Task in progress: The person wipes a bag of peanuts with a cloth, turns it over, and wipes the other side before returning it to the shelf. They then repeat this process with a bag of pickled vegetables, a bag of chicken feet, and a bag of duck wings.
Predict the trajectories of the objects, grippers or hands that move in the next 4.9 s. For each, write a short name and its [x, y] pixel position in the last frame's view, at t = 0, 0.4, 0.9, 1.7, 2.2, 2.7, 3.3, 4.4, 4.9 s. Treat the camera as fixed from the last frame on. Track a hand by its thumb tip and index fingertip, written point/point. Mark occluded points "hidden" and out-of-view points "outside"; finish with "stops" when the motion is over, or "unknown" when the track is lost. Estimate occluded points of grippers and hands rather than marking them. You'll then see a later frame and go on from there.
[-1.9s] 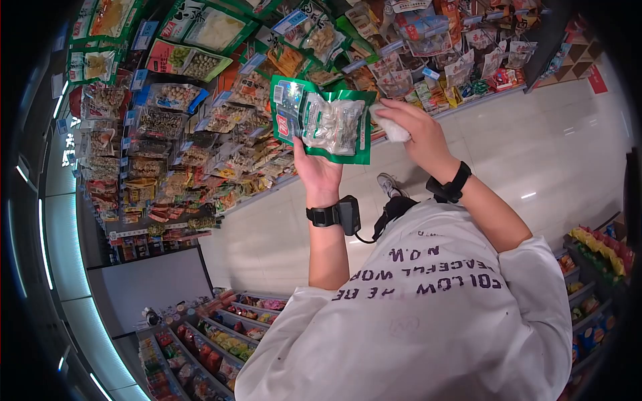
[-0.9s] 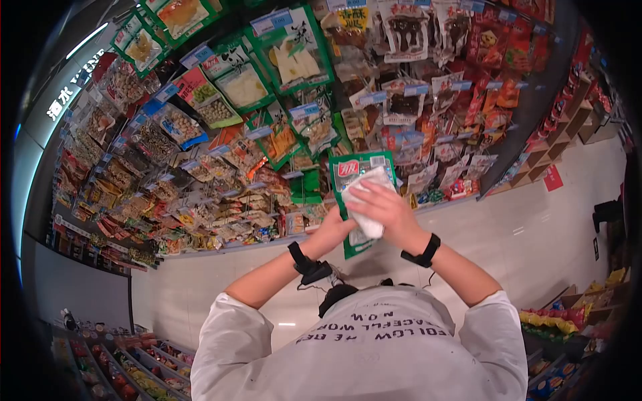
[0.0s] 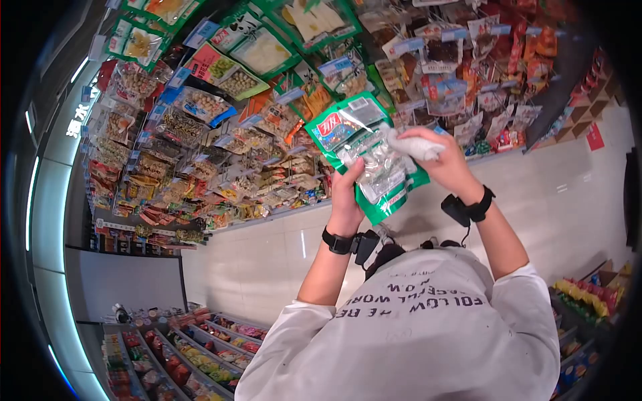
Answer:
green bag of chicken feet: [367, 157] [366, 128] [412, 103] [271, 2] outside outside outside outside outside
white cloth: [414, 147] [391, 166] [467, 132] outside outside hidden outside outside [417, 2]
left hand: [361, 161]/[363, 145] [346, 154]/[369, 142] [410, 152]/[409, 113] [238, 31]/[232, 4] outside outside outside unknown
right hand: [419, 154]/[405, 135] [397, 194]/[377, 169] [437, 135]/[439, 103] outside unknown

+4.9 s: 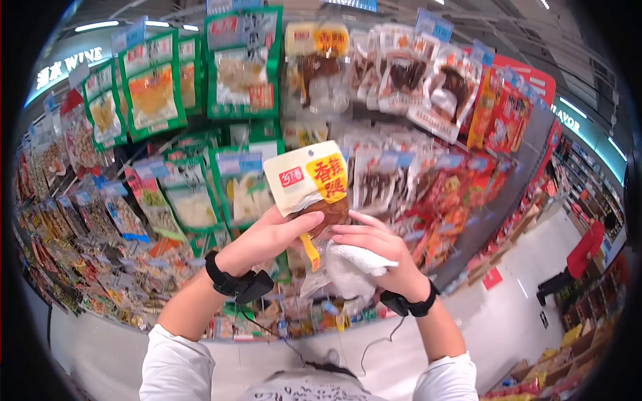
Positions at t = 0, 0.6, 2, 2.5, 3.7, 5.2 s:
white cloth: [353, 269] [249, 353] [247, 354] [226, 362] [223, 359] [222, 334]
clear poultry leg pack with yellow label: [319, 209] [246, 352] [223, 356] [209, 347] [191, 335] [213, 340]
left hand: [321, 216]/[332, 198] [261, 367]/[266, 352] [212, 343]/[234, 336] [190, 333]/[209, 323] [177, 332]/[194, 316] [209, 338]/[224, 324]
right hand: [351, 262]/[336, 244] [247, 361]/[235, 348] [247, 356]/[236, 345] [235, 369]/[214, 362] [232, 369]/[213, 365] [228, 344]/[210, 324]

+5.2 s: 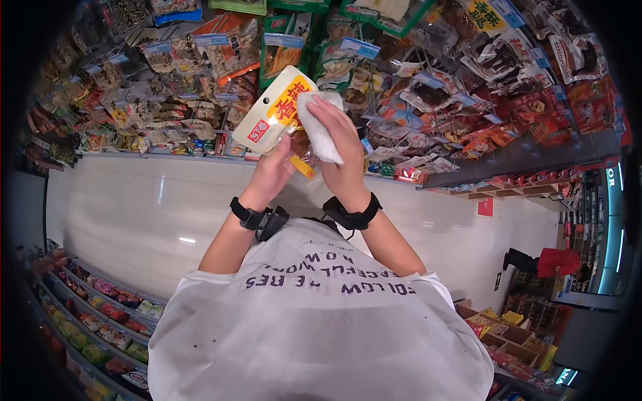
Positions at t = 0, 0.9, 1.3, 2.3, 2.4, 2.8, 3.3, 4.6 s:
white cloth: [320, 126] [295, 110] [270, 143] [348, 139] [352, 120] [283, 161] [290, 150] [270, 153]
clear poultry leg pack with yellow label: [296, 135] [259, 114] [253, 109] [266, 138] [286, 141] [304, 138] [290, 148] [279, 125]
left hand: [282, 134]/[301, 119] [234, 112]/[265, 94] [216, 114]/[249, 96] [239, 122]/[260, 114] [268, 123]/[281, 120] [302, 175]/[299, 142] [295, 177]/[293, 141] [240, 126]/[272, 116]
right hand: [316, 144]/[313, 107] [293, 128]/[280, 103] [273, 166]/[248, 146] [351, 139]/[350, 133] [340, 129]/[340, 112] [287, 170]/[265, 150] [297, 163]/[275, 142] [281, 173]/[256, 156]

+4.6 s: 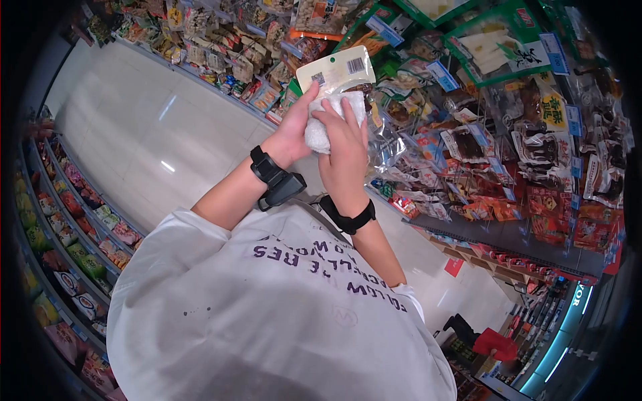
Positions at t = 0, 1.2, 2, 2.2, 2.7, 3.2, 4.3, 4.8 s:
white cloth: [331, 120] [395, 120] [359, 132] [340, 146] [348, 156] [403, 165] [533, 229] [601, 186]
clear poultry leg pack with yellow label: [347, 100] [339, 112] [322, 97] [326, 103] [316, 97] [346, 99] [538, 185] [602, 135]
left hand: [313, 80]/[343, 88] [320, 86]/[343, 95] [295, 74]/[330, 78] [297, 79]/[329, 80] [286, 84]/[316, 78] [320, 87]/[350, 85] [524, 190]/[548, 183] [602, 141]/[615, 132]
right hand: [329, 144]/[317, 115] [389, 130]/[398, 103] [364, 152]/[352, 125] [346, 164]/[329, 138] [346, 176]/[332, 152] [401, 172]/[404, 147] [529, 214]/[532, 202] [606, 193]/[612, 177]

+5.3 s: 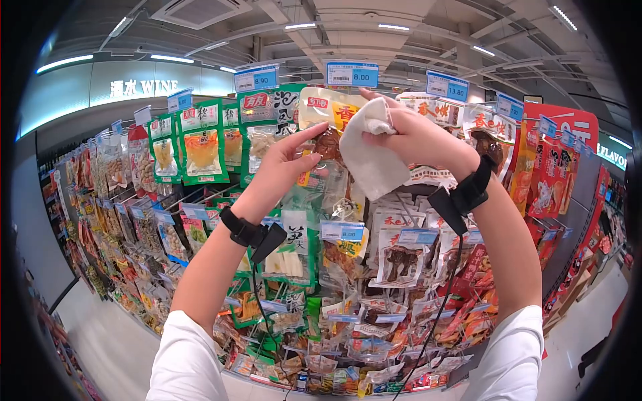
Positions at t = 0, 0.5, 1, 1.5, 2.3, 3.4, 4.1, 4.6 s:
white cloth: [371, 148] [375, 144] [410, 188] [415, 390] [508, 231] [454, 227] [268, 370] [224, 394]
clear poultry leg pack with yellow label: [329, 145] [337, 130] [347, 145] [346, 138] [347, 139] [347, 139] hidden hidden
white and orange bag of duck wings: [435, 125] [435, 125] [435, 125] [435, 125] [428, 139] [447, 149] [267, 339] [230, 355]
left hand: [320, 157]/[326, 123] [330, 137]/[334, 104] [335, 142]/[337, 111] [328, 165]/[337, 140] [406, 175]/[398, 139] [428, 166]/[430, 155] [259, 351]/[261, 341] [217, 361]/[221, 354]
right hand: [373, 138]/[360, 126] [379, 134]/[370, 123] [423, 182]/[405, 169] [415, 390]/[418, 383] [513, 219]/[508, 216] [457, 222]/[452, 208] [268, 376]/[268, 360] outside/[224, 387]

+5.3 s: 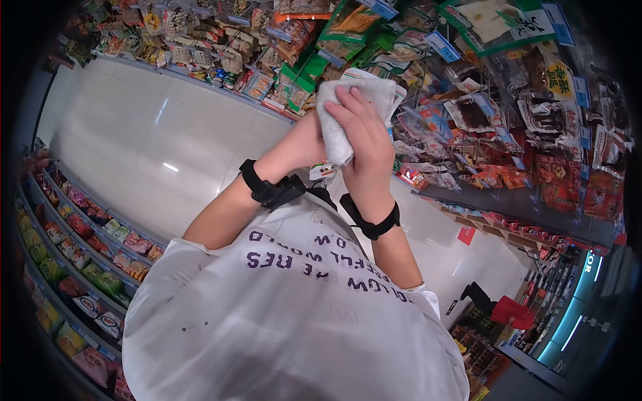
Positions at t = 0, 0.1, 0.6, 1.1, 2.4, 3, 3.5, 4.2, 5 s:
white cloth: [349, 115] [353, 107] [401, 109] [399, 128] [347, 112] [323, 139] [321, 127] [323, 135] [308, 126]
white and orange bag of duck wings: [356, 118] [341, 135] [345, 114] [354, 122] [346, 97] [330, 80] [318, 73] [316, 75] [267, 99]
left hand: [355, 138]/[356, 110] [352, 138]/[352, 114] [350, 125]/[357, 105] [353, 137]/[364, 118] [332, 78]/[331, 107] [309, 61]/[325, 70] [302, 64]/[323, 61] [299, 64]/[324, 60] [258, 88]/[279, 76]
right hand: [350, 136]/[333, 104] [354, 124]/[343, 96] [393, 126]/[393, 96] [397, 141]/[394, 118] [349, 138]/[340, 114] [322, 156]/[312, 144] [328, 142]/[317, 120] [322, 142]/[323, 123] [324, 139]/[303, 123]

